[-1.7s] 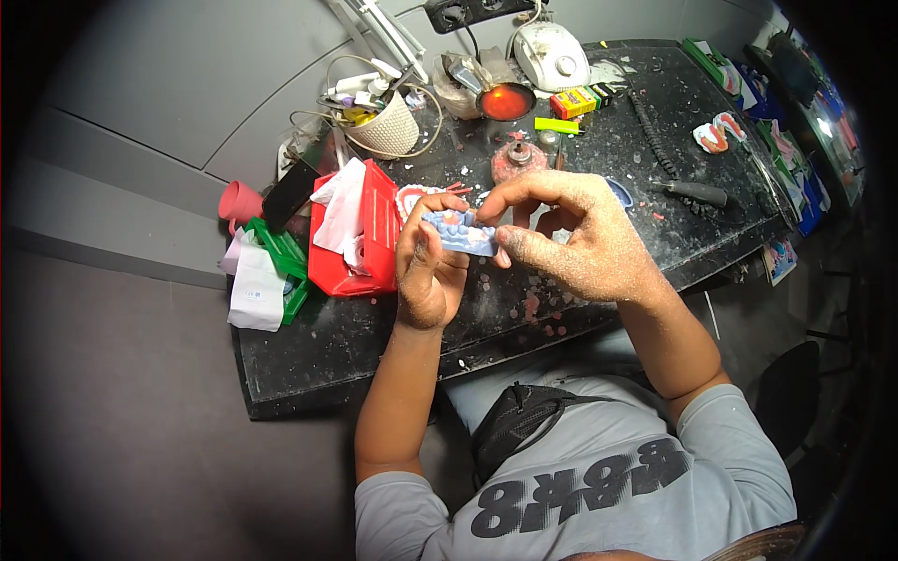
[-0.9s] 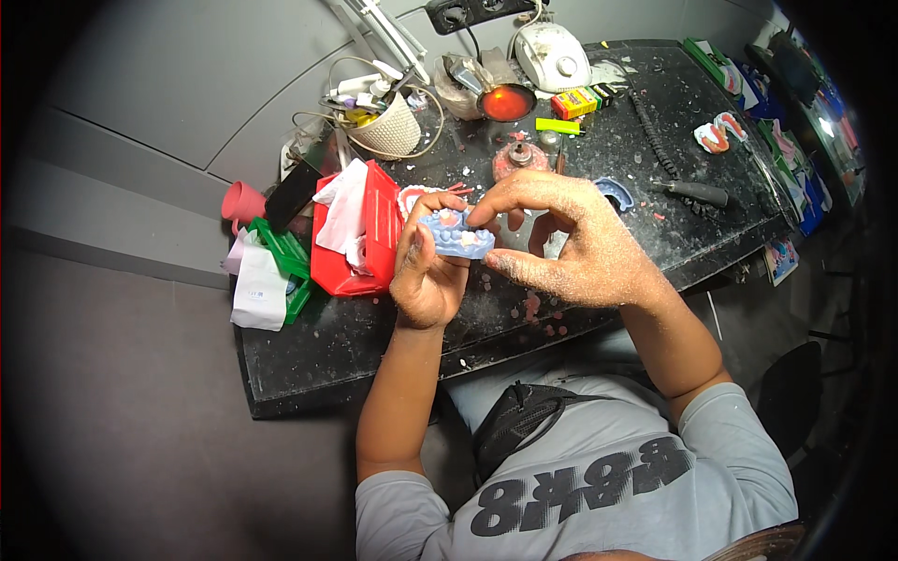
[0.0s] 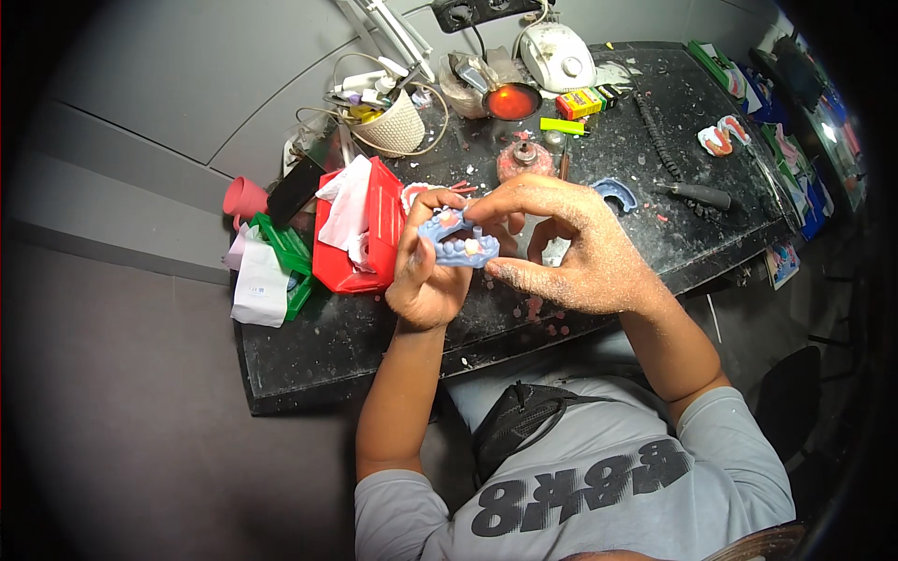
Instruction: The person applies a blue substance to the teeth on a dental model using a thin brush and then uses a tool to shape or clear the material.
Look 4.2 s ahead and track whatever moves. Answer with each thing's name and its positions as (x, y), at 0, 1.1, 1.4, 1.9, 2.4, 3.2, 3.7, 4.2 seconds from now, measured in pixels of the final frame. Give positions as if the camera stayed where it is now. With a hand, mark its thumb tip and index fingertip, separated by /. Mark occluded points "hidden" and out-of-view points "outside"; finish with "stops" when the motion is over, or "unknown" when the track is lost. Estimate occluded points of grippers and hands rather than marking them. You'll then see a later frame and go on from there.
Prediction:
blue dental arch model: (456, 238) (467, 248) (471, 272) (480, 195) (473, 191) (475, 189) (476, 190) (495, 205)
left hand: (417, 239)/(458, 197) (404, 220)/(479, 194) (405, 221)/(494, 199) (442, 206)/(473, 170) (458, 226)/(446, 161) (465, 228)/(438, 165) (466, 231)/(441, 167) (453, 217)/(485, 182)
right hand: (500, 267)/(477, 220) (506, 290)/(497, 247) (511, 278)/(493, 232) (528, 222)/(523, 189) (493, 246)/(494, 204) (488, 243)/(491, 210) (488, 241)/(495, 213) (525, 224)/(518, 177)

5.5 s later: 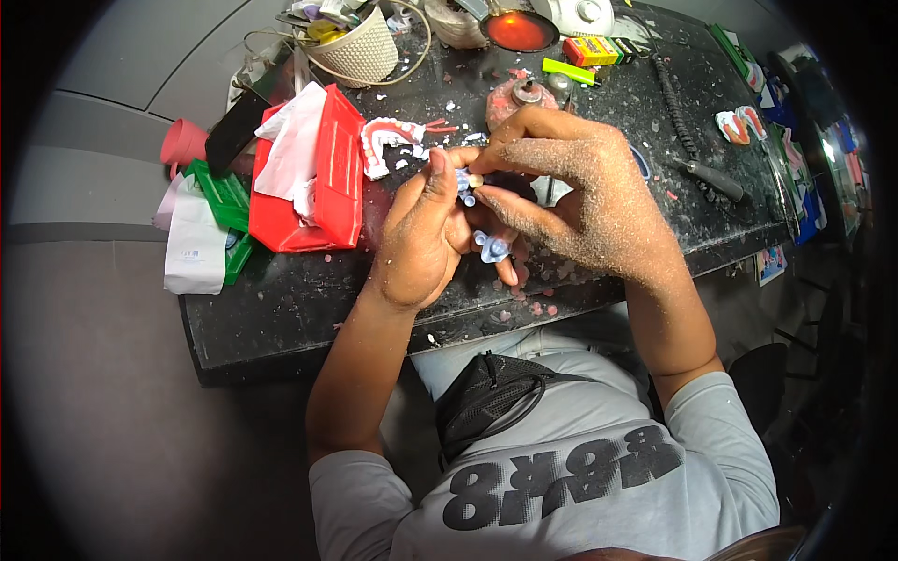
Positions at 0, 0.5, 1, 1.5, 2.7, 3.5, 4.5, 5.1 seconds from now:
blue dental arch model: (477, 215) (478, 216) (479, 216) (480, 217) (480, 219) (479, 219) (475, 218) (466, 188)
left hand: (423, 144)/(507, 155) (426, 146)/(507, 161) (424, 146)/(510, 159) (439, 150)/(509, 161) (431, 149)/(506, 152) (430, 146)/(507, 151) (423, 151)/(508, 156) (414, 142)/(469, 133)
right hand: (498, 196)/(483, 162) (496, 197)/(486, 167) (496, 194)/(489, 168) (499, 199)/(489, 169) (494, 204)/(487, 175) (498, 202)/(484, 167) (497, 204)/(483, 170) (501, 203)/(508, 171)

